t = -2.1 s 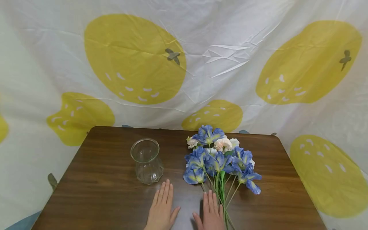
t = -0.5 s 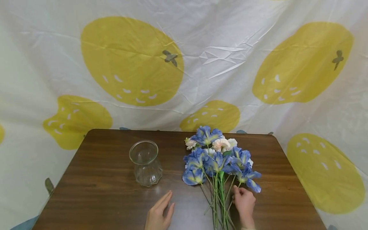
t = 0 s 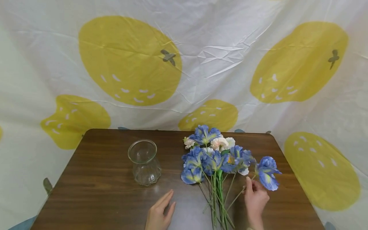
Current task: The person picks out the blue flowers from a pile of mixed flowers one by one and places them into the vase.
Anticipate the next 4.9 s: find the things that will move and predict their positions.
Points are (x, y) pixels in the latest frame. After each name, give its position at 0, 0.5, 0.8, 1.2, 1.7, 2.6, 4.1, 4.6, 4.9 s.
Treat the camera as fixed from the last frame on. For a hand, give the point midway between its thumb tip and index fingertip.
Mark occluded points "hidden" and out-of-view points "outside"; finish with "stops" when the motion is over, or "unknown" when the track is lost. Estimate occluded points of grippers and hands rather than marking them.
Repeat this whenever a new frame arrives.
blue artificial iris: (266, 172) (243, 164) (224, 160) (213, 162) (206, 163) (140, 102) (141, 138) stops
left hand: (172, 191) (183, 187) (189, 189) (188, 190) (186, 190) (144, 147) (140, 152) (149, 163) (160, 179)
right hand: (240, 176) (219, 172) (203, 172) (195, 173) (191, 175) (199, 177) (209, 180) (217, 178) (227, 178)

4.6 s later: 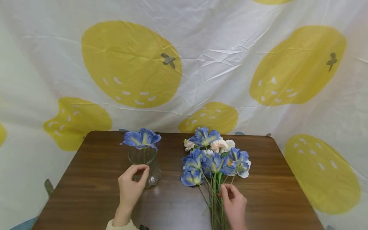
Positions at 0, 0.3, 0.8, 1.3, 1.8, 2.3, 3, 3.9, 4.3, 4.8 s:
blue artificial iris: (237, 162) (237, 162) (237, 162) (238, 162) (248, 156) (240, 155) (214, 157) (198, 162) (197, 162) (175, 149)
left hand: (148, 164) (160, 180) (168, 191) (166, 191) (165, 191) (167, 190) (171, 190) (184, 195) (183, 196) (167, 181)
right hand: (216, 180) (227, 180) (226, 177) (226, 177) (231, 176) (222, 175) (199, 178) (187, 182) (185, 184) (193, 184)

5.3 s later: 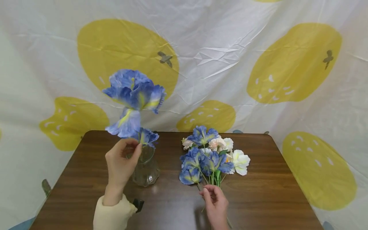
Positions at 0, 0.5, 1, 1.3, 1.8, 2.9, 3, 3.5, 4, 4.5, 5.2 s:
blue artificial iris: (135, 99) (141, 105) (139, 140) (143, 145) (151, 153) stops
blue artificial iris: (214, 162) (214, 162) (214, 162) (214, 162) (214, 162) (214, 161) (215, 161) (222, 153) (221, 152) (217, 154) (207, 160)
left hand: (140, 142) (141, 143) (137, 148) (137, 153) (146, 177) (169, 192) (170, 191) (169, 191) (170, 190) (174, 191) (183, 193)
right hand: (200, 182) (203, 183) (203, 182) (205, 183) (212, 179) (210, 175) (210, 174) (216, 168) (213, 168) (207, 171) (196, 176)

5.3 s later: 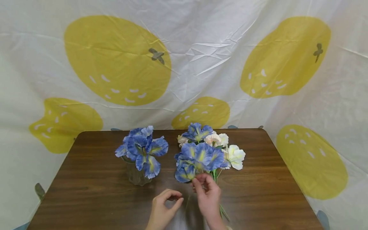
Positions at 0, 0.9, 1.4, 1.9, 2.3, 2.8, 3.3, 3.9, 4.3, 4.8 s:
blue artificial iris: (201, 157) (191, 161) (124, 132) (116, 107) (116, 115) (114, 141) (113, 147) stops
left hand: (180, 191) (176, 191) (134, 163) (127, 140) (129, 144) (125, 151) (135, 169) (162, 188) stops
right hand: (191, 174) (182, 178) (194, 176) (201, 176) (203, 176) (203, 175) (203, 174) (202, 165) (199, 163) (198, 160)

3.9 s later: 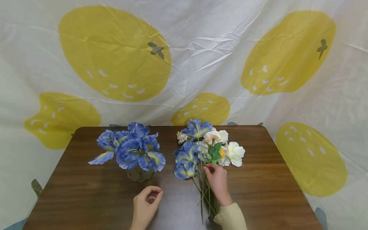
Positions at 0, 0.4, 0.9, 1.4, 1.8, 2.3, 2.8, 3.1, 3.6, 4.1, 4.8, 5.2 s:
blue artificial iris: (197, 129) (197, 129) (197, 129) (197, 128) (199, 126) (199, 123) (196, 125) (194, 128) (190, 132) (187, 137) (122, 119) (62, 80)
left hand: (161, 186) (162, 187) (161, 186) (160, 185) (160, 185) (161, 186) (163, 186) (169, 187) (176, 190) (176, 191) (146, 175) (125, 147)
right hand: (201, 162) (199, 161) (197, 157) (198, 156) (199, 155) (197, 158) (195, 164) (191, 168) (184, 172) (180, 174) (196, 170) (216, 167)

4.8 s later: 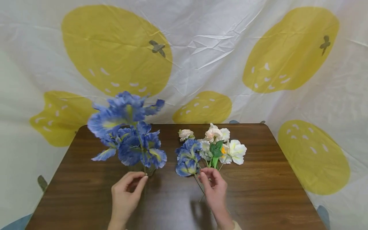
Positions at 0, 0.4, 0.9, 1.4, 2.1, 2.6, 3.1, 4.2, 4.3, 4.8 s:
blue artificial iris: (123, 115) (66, 77) (46, 81) (63, 86) (119, 132) (135, 142) (139, 152) stops
left hand: (147, 171) (127, 144) (127, 130) (127, 132) (127, 148) (130, 148) unknown
right hand: (197, 167) (217, 165) (216, 166) (216, 165) (214, 165) (214, 165) (206, 166) (200, 167) stops

